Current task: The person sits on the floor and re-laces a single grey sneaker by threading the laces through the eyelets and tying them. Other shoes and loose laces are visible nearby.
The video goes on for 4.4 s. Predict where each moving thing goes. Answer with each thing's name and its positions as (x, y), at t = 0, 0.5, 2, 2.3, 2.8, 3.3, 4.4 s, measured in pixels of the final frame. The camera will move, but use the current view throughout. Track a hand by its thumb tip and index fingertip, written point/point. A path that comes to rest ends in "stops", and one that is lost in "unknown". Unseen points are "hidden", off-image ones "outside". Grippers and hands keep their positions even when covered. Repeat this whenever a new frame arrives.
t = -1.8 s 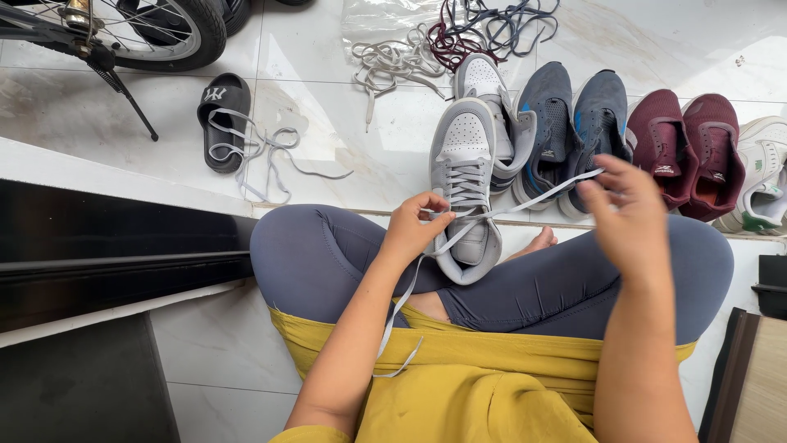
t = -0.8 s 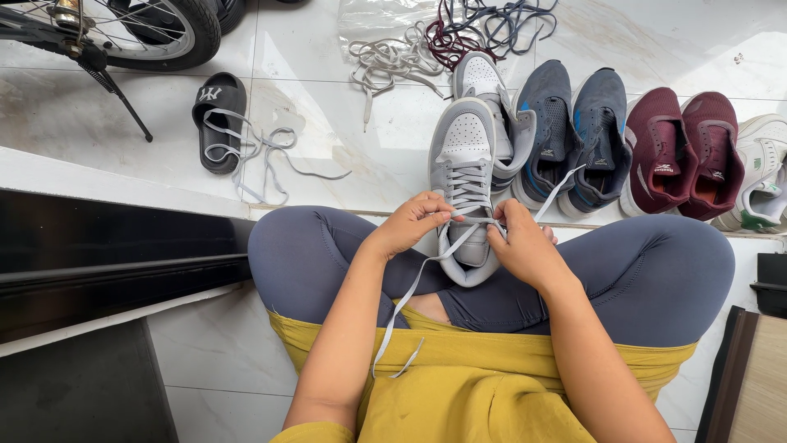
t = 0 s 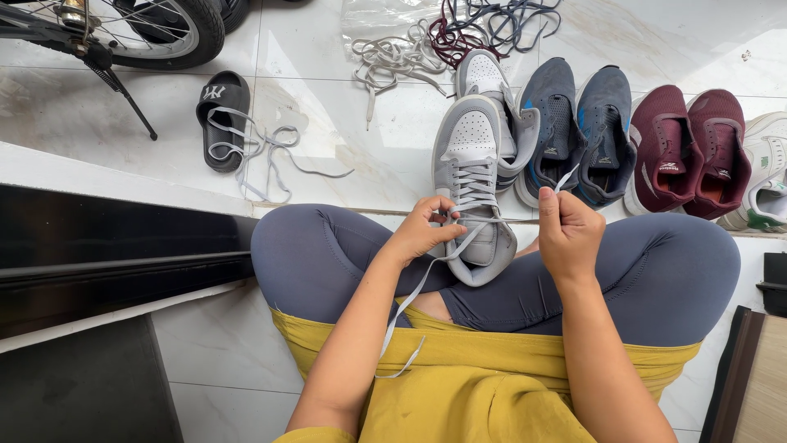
left hand: (463, 233)/(456, 220) (461, 233)/(470, 208) (462, 226)/(471, 211) (462, 227)/(475, 215) (463, 225)/(464, 205) (468, 233)/(460, 233) (464, 235)/(459, 223)
right hand: (546, 190)/(551, 223) (586, 205)/(581, 231) (511, 213)/(506, 211) (503, 211)/(502, 234) (509, 233)/(523, 255) (510, 231)/(524, 252) (476, 256)/(470, 237)

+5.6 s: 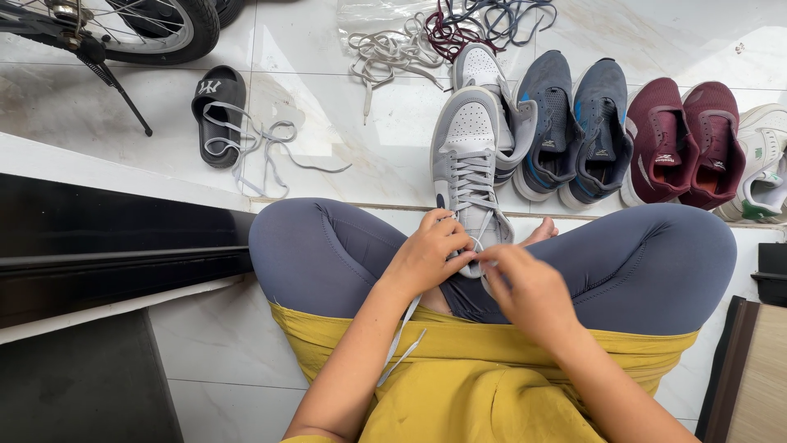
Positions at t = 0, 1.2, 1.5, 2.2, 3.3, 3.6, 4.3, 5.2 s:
left hand: (472, 258)/(468, 247) (445, 243)/(446, 233) (457, 249)/(454, 231) (446, 241)/(452, 227) (449, 253)/(454, 230) (448, 260)/(454, 233) (484, 206)/(484, 199) (495, 207)/(492, 195)
right hand: (488, 266)/(484, 255) (495, 244)/(481, 227) (496, 241)/(486, 226) (485, 250)/(482, 228) (485, 242)/(490, 233) (498, 268)/(492, 236) (520, 221)/(526, 203) (492, 227)/(505, 217)

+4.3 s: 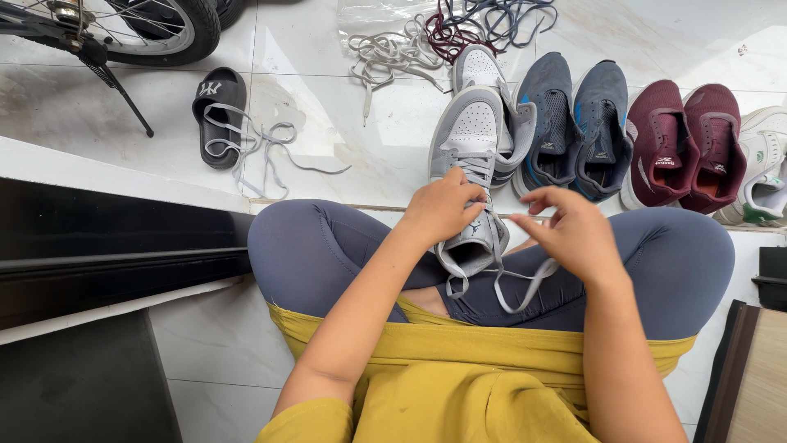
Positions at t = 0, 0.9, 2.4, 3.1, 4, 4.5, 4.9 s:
grey and white high-top sneaker: (466, 182) (465, 178) (445, 179) (439, 178) (462, 173) (445, 177) (434, 177)
light grey flat shoelace: (475, 203) (485, 210) (448, 187) (449, 188) (472, 206) (449, 191) (456, 209)
left hand: (483, 206)/(483, 199) (494, 207)/(491, 195) (420, 142)/(413, 139) (431, 181)/(449, 158) (473, 199)/(477, 196) (439, 165)/(437, 159) (459, 207)/(463, 196)
right hand: (519, 221)/(525, 203) (490, 227)/(504, 217) (487, 237)/(494, 210) (484, 238)/(471, 205) (492, 238)/(490, 210) (483, 242)/(477, 207) (473, 239)/(469, 208)

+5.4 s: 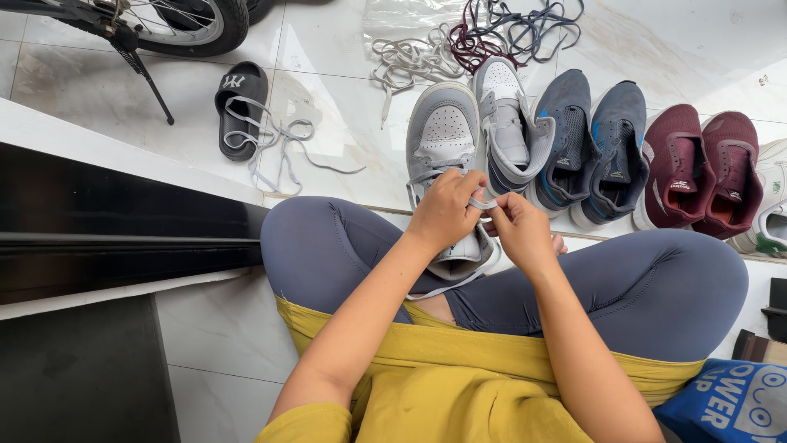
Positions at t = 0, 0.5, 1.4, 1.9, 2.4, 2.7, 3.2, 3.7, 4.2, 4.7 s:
grey and white high-top sneaker: (448, 180) (433, 179) (485, 175) (467, 179) (454, 185) (434, 180) (443, 184) (457, 180) (468, 182) (471, 182)
light grey flat shoelace: (473, 203) (447, 207) (473, 197) (465, 196) (456, 199) (431, 175) (433, 193) (450, 187) (451, 190) (461, 192)
left hand: (483, 194)/(482, 187) (452, 174)/(457, 176) (464, 233)/(456, 221) (455, 224)/(457, 211) (439, 202)/(437, 202) (400, 194)/(422, 169) (386, 172)/(375, 186) (423, 228)/(425, 207) (336, 165)/(335, 158) (89, 302)/(99, 283)
right hand: (491, 204)/(491, 207) (468, 233)/(482, 173) (475, 222)/(475, 208) (468, 214)/(473, 207) (458, 237)/(492, 196) (485, 225)/(487, 212) (485, 240)/(485, 215) (488, 244)/(489, 214) (492, 242)/(499, 217) (490, 244)/(504, 216)

